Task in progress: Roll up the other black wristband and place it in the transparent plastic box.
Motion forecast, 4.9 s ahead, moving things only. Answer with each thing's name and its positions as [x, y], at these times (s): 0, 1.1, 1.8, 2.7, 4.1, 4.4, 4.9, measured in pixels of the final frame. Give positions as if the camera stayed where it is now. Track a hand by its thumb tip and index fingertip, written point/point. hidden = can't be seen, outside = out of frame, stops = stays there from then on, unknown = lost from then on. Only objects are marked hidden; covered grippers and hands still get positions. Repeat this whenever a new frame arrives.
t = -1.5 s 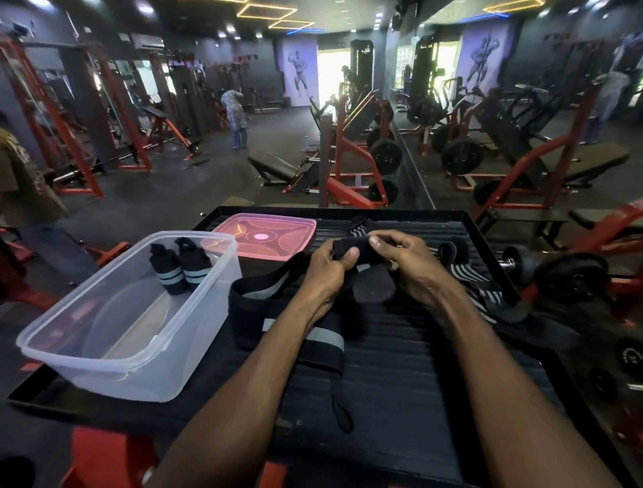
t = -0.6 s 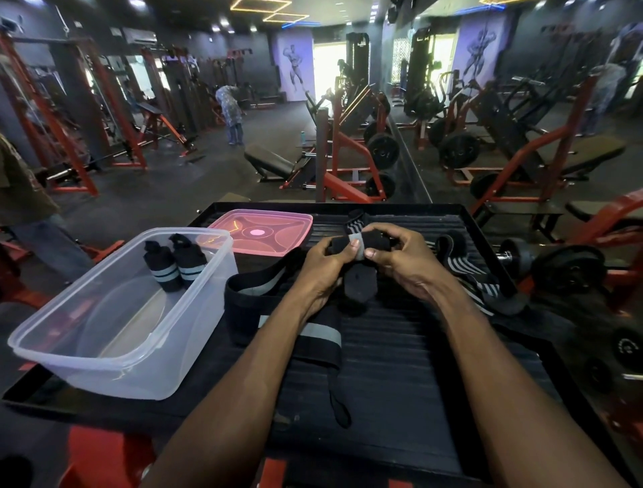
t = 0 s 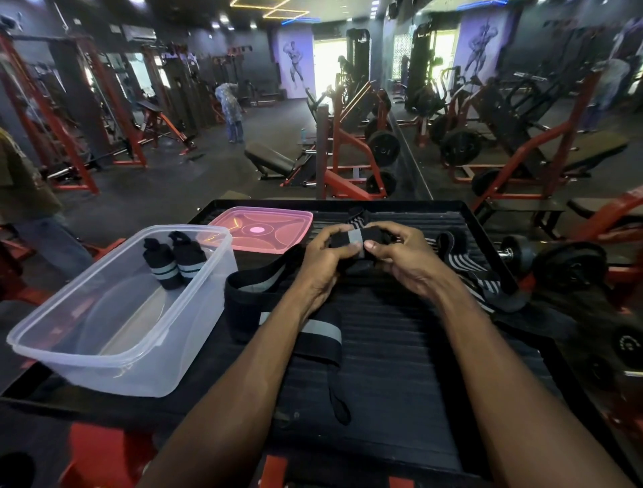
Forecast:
black wristband with grey stripe: [357, 241] [351, 234] [318, 257] [318, 266] stops
black wristband with grey stripe: [281, 310] [281, 310] [291, 320] [259, 281] [399, 326] [368, 354] [381, 346]
left hand: [357, 251]/[353, 232] [346, 240]/[337, 225] [280, 256]/[273, 254] [223, 175]/[218, 173] [429, 327]/[403, 316] [397, 283]/[371, 285] [383, 291]/[387, 268]
right hand: [364, 246]/[362, 230] [352, 242]/[360, 235] [309, 276]/[327, 252] [294, 338]/[290, 325] [417, 278]/[404, 281] [387, 280]/[376, 279] [403, 235]/[408, 229]

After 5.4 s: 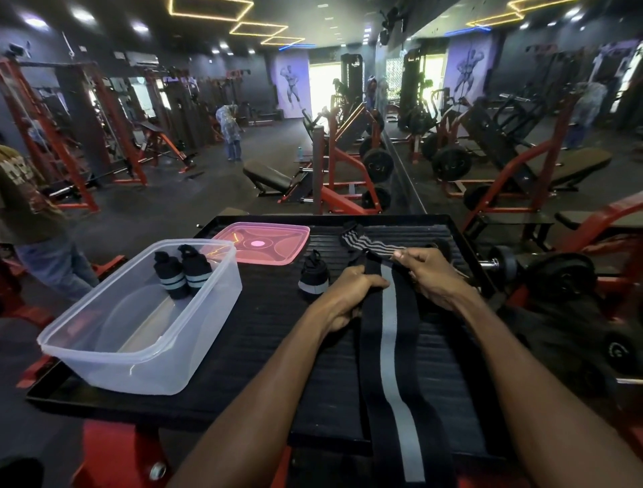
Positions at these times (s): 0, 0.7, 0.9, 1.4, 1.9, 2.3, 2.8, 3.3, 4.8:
black wristband with grey stripe: [390, 362] [387, 354] [389, 352] [388, 351] [390, 344] [389, 334] [388, 326] [389, 324] [402, 326]
left hand: [389, 282]/[393, 279] [379, 253]/[376, 258] [379, 254]/[378, 256] [381, 255]/[380, 256] [378, 251]/[376, 257] [382, 251]/[377, 253] [380, 252]/[381, 249] [376, 252]/[377, 245] [389, 255]/[385, 248]
right hand: [395, 253]/[387, 265] [383, 261]/[382, 256] [384, 261]/[384, 254] [381, 259]/[383, 255] [384, 257]/[381, 252] [389, 258]/[385, 247] [391, 253]/[385, 246] [403, 234]/[382, 245] [399, 245]/[394, 245]

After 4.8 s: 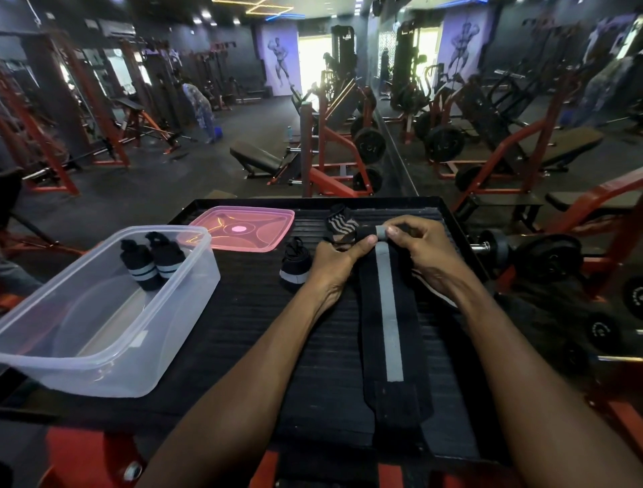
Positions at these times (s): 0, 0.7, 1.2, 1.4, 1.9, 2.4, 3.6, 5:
black wristband with grey stripe: [389, 317] [389, 311] [393, 312] [390, 312] [393, 310] [374, 301] [371, 293] [376, 292]
left hand: [376, 241]/[372, 234] [354, 217]/[366, 245] [369, 234]/[363, 232] [374, 235]/[374, 245] [365, 229]/[370, 248] [362, 232]/[370, 243] [359, 235]/[368, 238] [374, 230]/[371, 242]
right hand: [386, 231]/[381, 230] [385, 236]/[382, 221] [388, 236]/[384, 227] [380, 239]/[377, 227] [386, 231]/[377, 236] [382, 237]/[375, 227] [384, 228]/[373, 232] [376, 250]/[366, 231]

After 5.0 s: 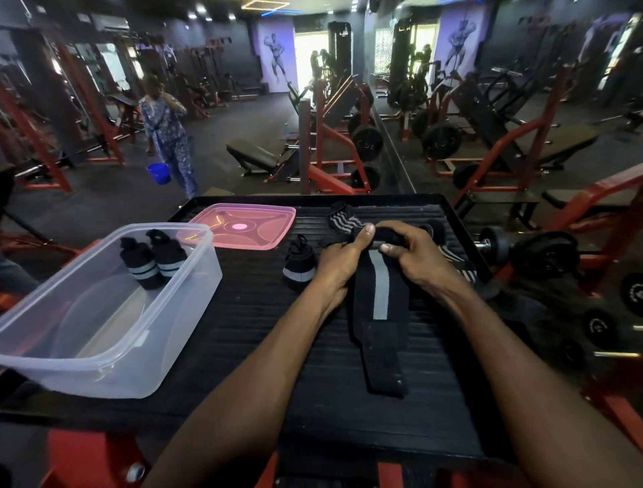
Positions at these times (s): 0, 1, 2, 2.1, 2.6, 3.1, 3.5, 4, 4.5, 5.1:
black wristband with grey stripe: [381, 290] [389, 269] [383, 247] [384, 246] [382, 241] [381, 244] [387, 244] [388, 237] [368, 245] [310, 273]
left hand: [379, 228]/[376, 240] [379, 236]/[378, 234] [379, 245]/[374, 236] [378, 238]/[376, 243] [377, 240]/[378, 230] [373, 248]/[374, 228] [377, 243]/[373, 236] [373, 239]/[354, 219] [337, 229]/[328, 210] [266, 263]/[271, 259]
right hand: [381, 247]/[371, 228] [384, 238]/[384, 229] [382, 240]/[382, 237] [381, 247]/[381, 234] [384, 245]/[384, 236] [384, 236]/[375, 235] [382, 250]/[381, 236] [375, 250]/[375, 234] [350, 261]/[357, 247] [292, 292]/[303, 276]

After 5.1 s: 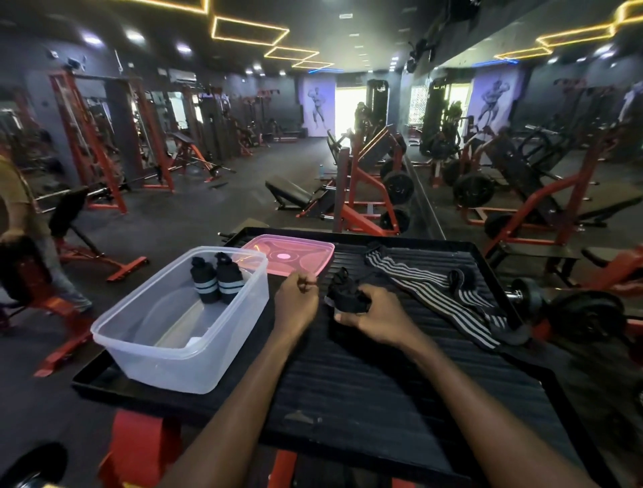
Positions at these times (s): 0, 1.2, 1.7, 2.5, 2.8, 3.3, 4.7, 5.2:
black wristband with grey stripe: [340, 283] [340, 283] [340, 283] [340, 283] [340, 283] [340, 283] [328, 301] [246, 255]
black wristband with grey stripe: [351, 302] [335, 286] [250, 245] [160, 292] [153, 300] [154, 297] [144, 304] [144, 304]
left hand: [312, 290]/[316, 287] [301, 268]/[304, 272] [244, 243]/[247, 250] [158, 267]/[159, 277] [161, 271]/[162, 279] [160, 278]/[164, 281] [225, 267]/[228, 277] [203, 256]/[204, 262]
right hand: [334, 318]/[343, 305] [332, 301]/[339, 284] [261, 237]/[269, 225] [172, 291]/[184, 278] [173, 292]/[180, 288] [171, 292]/[182, 291] [309, 305]/[312, 302] [226, 251]/[226, 240]

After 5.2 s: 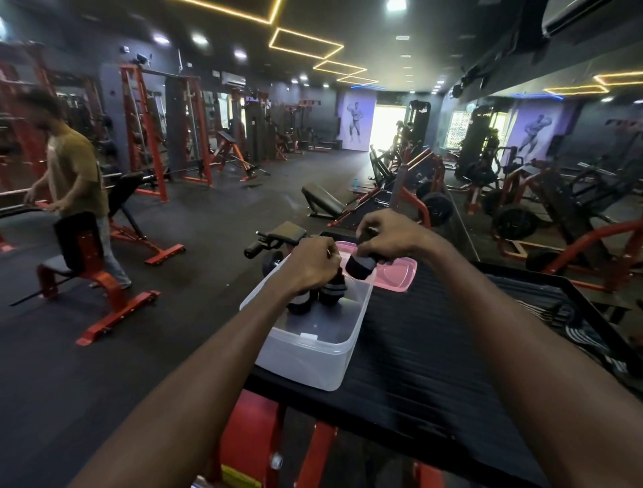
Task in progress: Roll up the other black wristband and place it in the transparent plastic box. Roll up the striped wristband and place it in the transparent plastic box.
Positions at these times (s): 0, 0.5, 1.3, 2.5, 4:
black wristband with grey stripe: [363, 261] [326, 284] [319, 284] [335, 291] [335, 291]
black wristband with grey stripe: [299, 301] [297, 299] [296, 300] [313, 299] [305, 291]
left hand: [333, 256]/[332, 262] [306, 274]/[306, 263] [304, 277]/[302, 264] [339, 253]/[334, 259] [489, 322]/[478, 322]
right hand: [360, 255]/[358, 244] [328, 286]/[323, 279] [316, 296]/[318, 277] [350, 248]/[350, 252] [515, 342]/[535, 327]

